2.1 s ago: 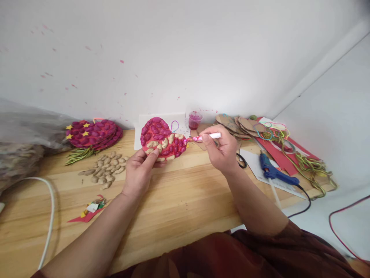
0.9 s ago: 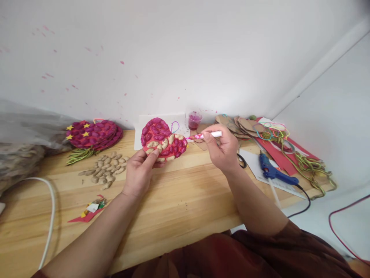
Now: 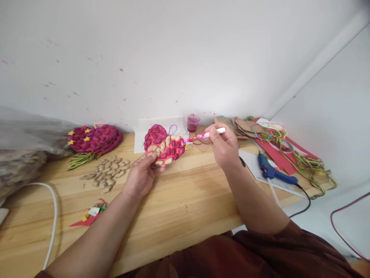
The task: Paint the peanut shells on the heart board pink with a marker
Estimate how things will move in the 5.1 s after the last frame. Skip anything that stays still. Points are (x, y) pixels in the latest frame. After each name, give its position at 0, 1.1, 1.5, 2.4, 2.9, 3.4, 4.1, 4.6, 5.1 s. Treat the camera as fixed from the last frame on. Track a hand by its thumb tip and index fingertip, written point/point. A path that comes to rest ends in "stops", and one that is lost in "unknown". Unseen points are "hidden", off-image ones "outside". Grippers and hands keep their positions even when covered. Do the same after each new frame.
white marker with pink tip: (207, 134) (205, 136) (205, 136) (206, 134) (206, 136) (203, 138) (201, 139) (203, 136) (200, 140)
right hand: (211, 128)/(207, 131) (213, 128)/(208, 131) (212, 129)/(208, 131) (214, 127)/(210, 130) (213, 127)/(209, 131) (205, 134)/(203, 136) (204, 134)/(201, 136) (206, 132)/(204, 135) (201, 136)/(199, 137)

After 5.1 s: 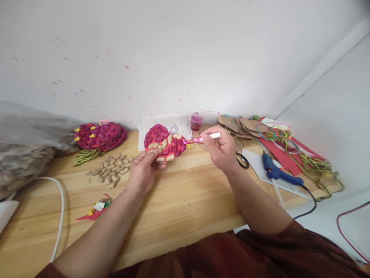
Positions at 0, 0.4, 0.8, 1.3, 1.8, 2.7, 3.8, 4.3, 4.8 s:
white marker with pink tip: (204, 138) (202, 141) (202, 139) (204, 139) (213, 128) (203, 114) (202, 135) (200, 137) (200, 138)
left hand: (160, 150)/(159, 152) (161, 150)/(159, 153) (161, 150)/(160, 153) (161, 150)/(159, 153) (165, 150)/(164, 150) (167, 150)/(167, 151) (168, 152)/(167, 151) stops
right hand: (205, 135)/(203, 136) (202, 139)/(200, 139) (203, 138)/(201, 138) (204, 136)/(203, 136) (218, 122)/(216, 125) (199, 110)/(201, 114) (203, 132)/(203, 132) (200, 136)/(199, 135) (199, 137)/(198, 136)

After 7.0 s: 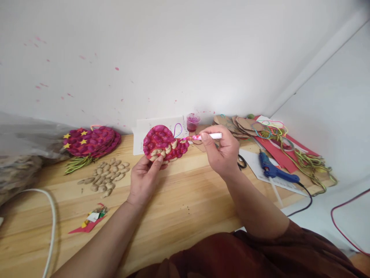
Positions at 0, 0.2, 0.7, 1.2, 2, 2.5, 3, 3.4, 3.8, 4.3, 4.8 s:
right hand: (204, 135)/(202, 136) (202, 136)/(201, 136) (205, 134)/(204, 135) (206, 133)/(205, 134) (205, 135)/(204, 135) (205, 135)/(205, 136) (209, 132)/(207, 135) (210, 131)/(208, 135) (210, 132)/(209, 135) (209, 132)/(208, 134) (208, 135)/(206, 134)

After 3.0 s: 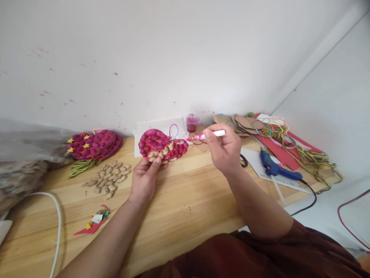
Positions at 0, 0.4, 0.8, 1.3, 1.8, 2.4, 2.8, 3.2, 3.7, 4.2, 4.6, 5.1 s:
right hand: (206, 132)/(205, 134) (207, 131)/(206, 134) (207, 131)/(207, 134) (207, 132)/(206, 133) (206, 134)/(204, 134) (201, 138)/(200, 137) stops

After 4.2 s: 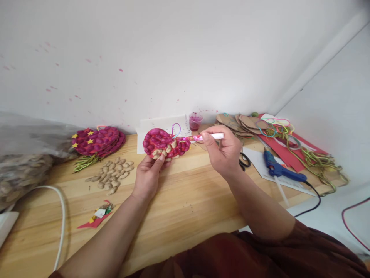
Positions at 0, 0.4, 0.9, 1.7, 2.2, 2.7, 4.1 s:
white marker with pink tip: (204, 137) (204, 137) (204, 136) (203, 136) (203, 137) (198, 141) (190, 147)
right hand: (205, 135)/(204, 135) (206, 134)/(205, 133) (206, 133)/(205, 134) (203, 134)/(203, 134) (202, 135)/(202, 135) (195, 142)/(195, 143) (188, 148)/(187, 148)

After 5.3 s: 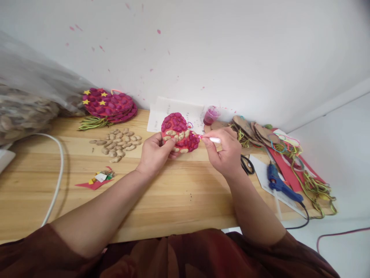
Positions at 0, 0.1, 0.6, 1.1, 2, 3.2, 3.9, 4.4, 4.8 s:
white marker with pink tip: (207, 138) (208, 139) (212, 137) (210, 137) (218, 135) (211, 138) (218, 132) (220, 133) (222, 132)
right hand: (206, 139)/(204, 139) (206, 139)/(205, 140) (210, 137)/(208, 137) (209, 138)/(208, 138) (218, 134)/(216, 133) (208, 139)/(206, 140) (218, 132)/(216, 131) (221, 132)/(219, 132) (224, 131)/(222, 131)

